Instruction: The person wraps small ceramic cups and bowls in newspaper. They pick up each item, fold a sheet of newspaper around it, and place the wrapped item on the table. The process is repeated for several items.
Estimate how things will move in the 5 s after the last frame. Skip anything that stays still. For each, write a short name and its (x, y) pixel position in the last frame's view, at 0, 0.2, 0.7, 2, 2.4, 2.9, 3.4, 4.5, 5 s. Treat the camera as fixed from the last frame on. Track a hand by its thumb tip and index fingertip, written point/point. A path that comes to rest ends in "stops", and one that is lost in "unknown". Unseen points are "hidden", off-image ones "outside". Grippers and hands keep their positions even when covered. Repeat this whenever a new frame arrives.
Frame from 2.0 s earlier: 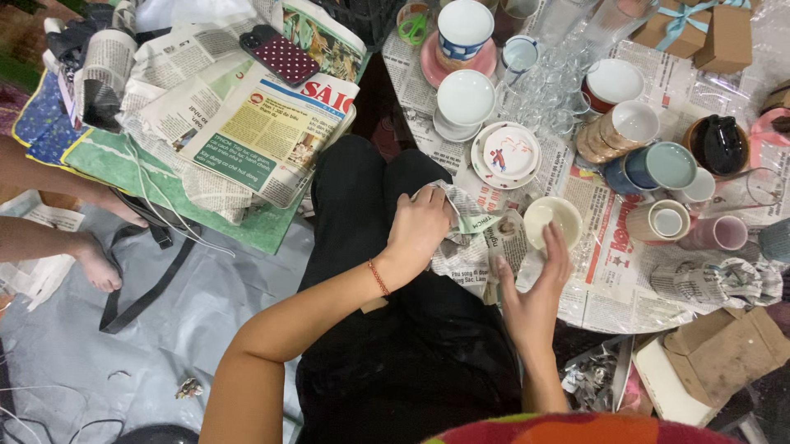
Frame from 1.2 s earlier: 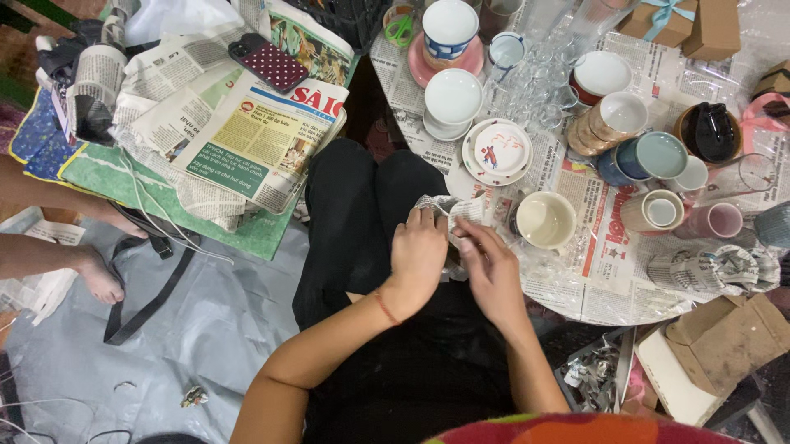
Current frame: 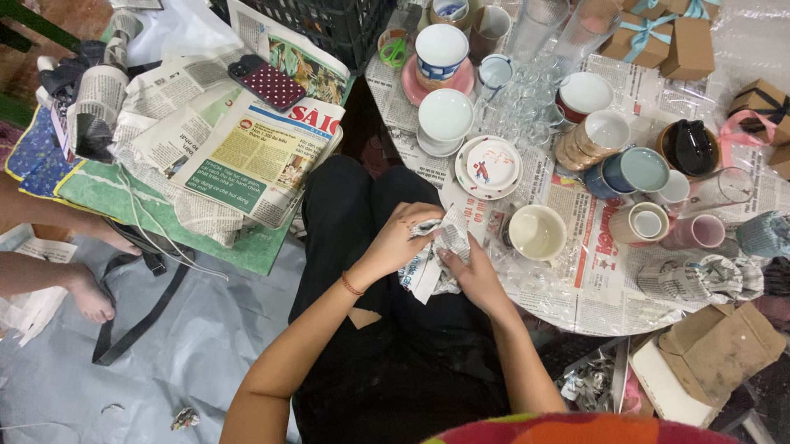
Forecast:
newspaper-wrapped cup: (434, 250) (443, 254) (538, 263) (785, 162) (779, 175) (757, 191) stops
left hand: (438, 232)/(444, 214) (444, 235)/(456, 219) (528, 252)/(557, 228) (766, 155)/(775, 133) (742, 112)/(738, 107) (714, 94)/(700, 101) (470, 116)/(480, 118) outside outside
right hand: (444, 253)/(445, 229) (452, 249)/(454, 231) (549, 264)/(559, 245) outside outside (690, 110)/(730, 72) (468, 129)/(477, 91) outside outside

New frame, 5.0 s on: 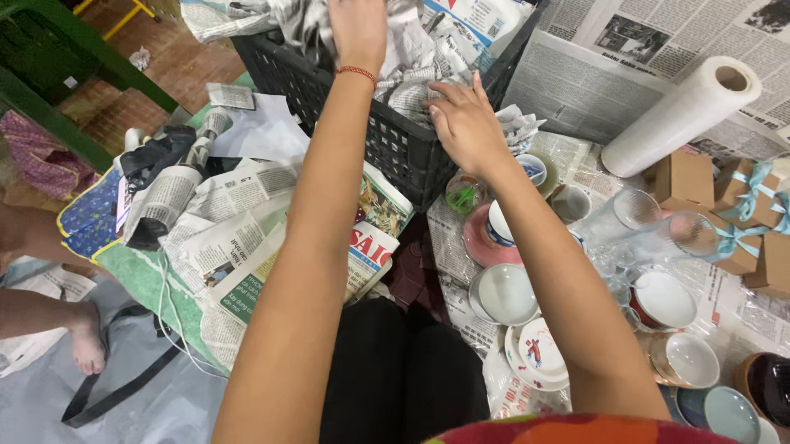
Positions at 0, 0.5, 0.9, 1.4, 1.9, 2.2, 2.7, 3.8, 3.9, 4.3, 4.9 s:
bundle of crumpled newspaper pieces: (383, 25) (454, 187) (562, 434) outside outside (411, 437) outside (367, 437) (373, 430) (397, 431) (386, 432)
torn newspaper sheet with red and blue headline: hidden hidden hidden hidden outside outside outside (414, 419) (414, 410) outside outside
right hand: (435, 111)/(427, 106) (506, 147)/(583, 93) outside outside outside outside outside outside/(403, 411) (419, 438)/(404, 405) outside/(442, 440) outside

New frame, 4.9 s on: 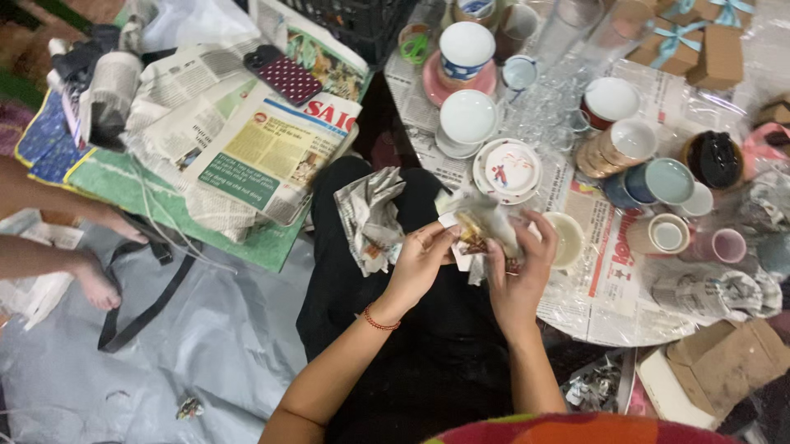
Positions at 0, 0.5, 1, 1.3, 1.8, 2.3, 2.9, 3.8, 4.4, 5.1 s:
torn newspaper sheet with red and blue headline: (481, 231) (517, 249) (542, 248) (553, 240) (553, 261) (552, 259) (558, 257) (517, 273) (522, 272) (542, 273)
left hand: (456, 232)/(467, 228) (493, 255)/(499, 252) (481, 242)/(482, 234) (506, 256)/(494, 232) (500, 263)/(490, 258) (511, 277)/(498, 269) (484, 250)/(469, 217) (596, 282)/(596, 267) (597, 291)/(595, 268) (599, 292)/(599, 278)
right hand: (488, 243)/(517, 222) (501, 266)/(532, 247) (583, 268)/(585, 273) (579, 272)/(587, 274) (571, 285)/(616, 271) (587, 262)/(636, 257) (628, 262)/(638, 257) (609, 276)/(629, 269) (603, 280)/(610, 270) (606, 289)/(617, 289)

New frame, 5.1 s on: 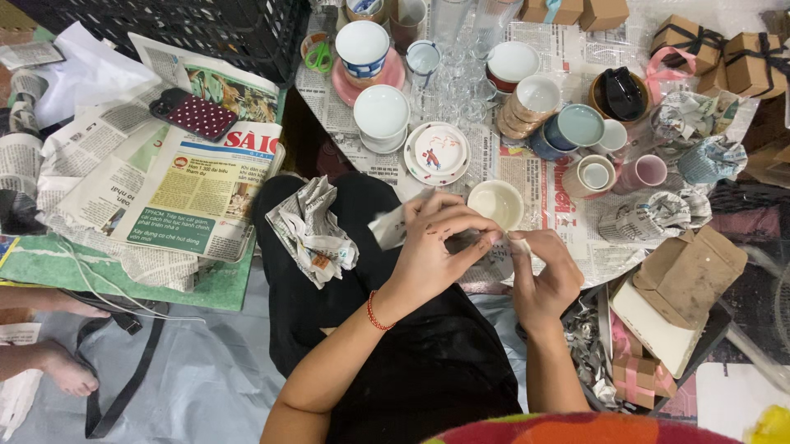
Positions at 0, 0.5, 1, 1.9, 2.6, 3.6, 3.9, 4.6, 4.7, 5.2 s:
torn newspaper sheet with red and blue headline: (451, 243) (443, 242) (440, 243) (427, 237) (422, 253) (474, 219) (472, 226) (476, 250) (464, 253) (445, 242)
left hand: (497, 245)/(495, 233) (493, 242)/(494, 234) (493, 242)/(491, 232) (492, 248)/(488, 233) (469, 224)/(468, 216) (435, 227)/(441, 209) (434, 231)/(434, 231) (426, 279)/(437, 249) (440, 275)/(461, 261) (468, 278)/(470, 280)
right hand: (513, 241)/(520, 238) (506, 245)/(508, 240) (507, 242)/(512, 237) (494, 249)/(496, 241) (474, 258)/(467, 249) (523, 254)/(529, 254) (508, 258)/(522, 268) (502, 272)/(516, 279) (493, 273)/(505, 277) (488, 260)/(505, 249)

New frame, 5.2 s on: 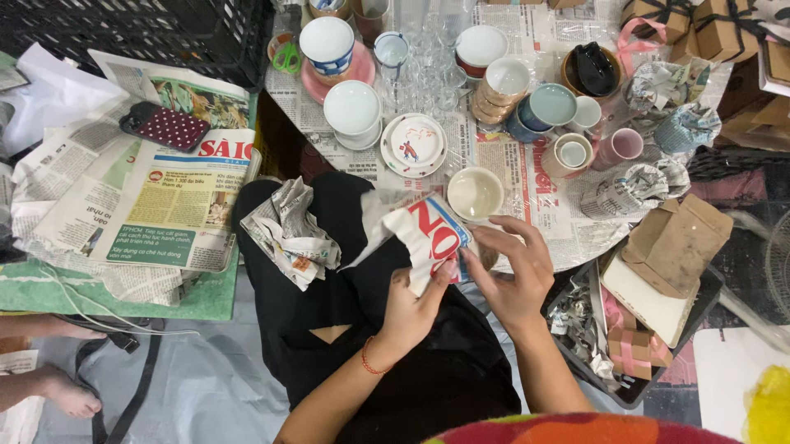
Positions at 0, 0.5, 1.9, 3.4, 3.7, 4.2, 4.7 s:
torn newspaper sheet with red and blue headline: (422, 234) (420, 212) (387, 221) (458, 244) (482, 229) (485, 169) (497, 178)
left hand: (449, 268)/(452, 269) (450, 268)/(458, 261) (394, 236)/(377, 223) (434, 264)/(452, 259) (437, 249)/(449, 234) (470, 181)/(471, 142) (475, 183)/(469, 144)
right hand: (467, 247)/(482, 235) (484, 243)/(489, 242) (492, 240)/(490, 225) (491, 233)/(493, 219) (513, 214)/(524, 203) (522, 181)/(556, 160) (561, 167)/(568, 160)

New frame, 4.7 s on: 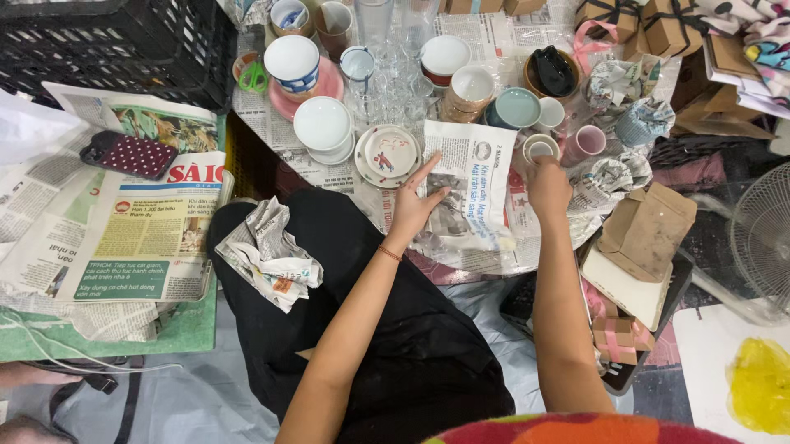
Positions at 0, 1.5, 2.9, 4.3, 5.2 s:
torn newspaper sheet with red and blue headline: (469, 185) (504, 192) (459, 159) (466, 246) (469, 297)
pink ceramic cup: (585, 143) (597, 137) (483, 192) (452, 250) (443, 234)
small white ceramic cup: (541, 153) hidden hidden hidden (509, 180)
left hand: (449, 191)/(439, 154) (479, 191)/(476, 151) (456, 220)/(459, 196) (437, 270)/(463, 214) (440, 259)/(449, 222)
right hand: (531, 168)/(537, 160) (575, 137)/(586, 140) (508, 190)/(498, 190) (498, 205)/(485, 157) (459, 249)/(459, 204)

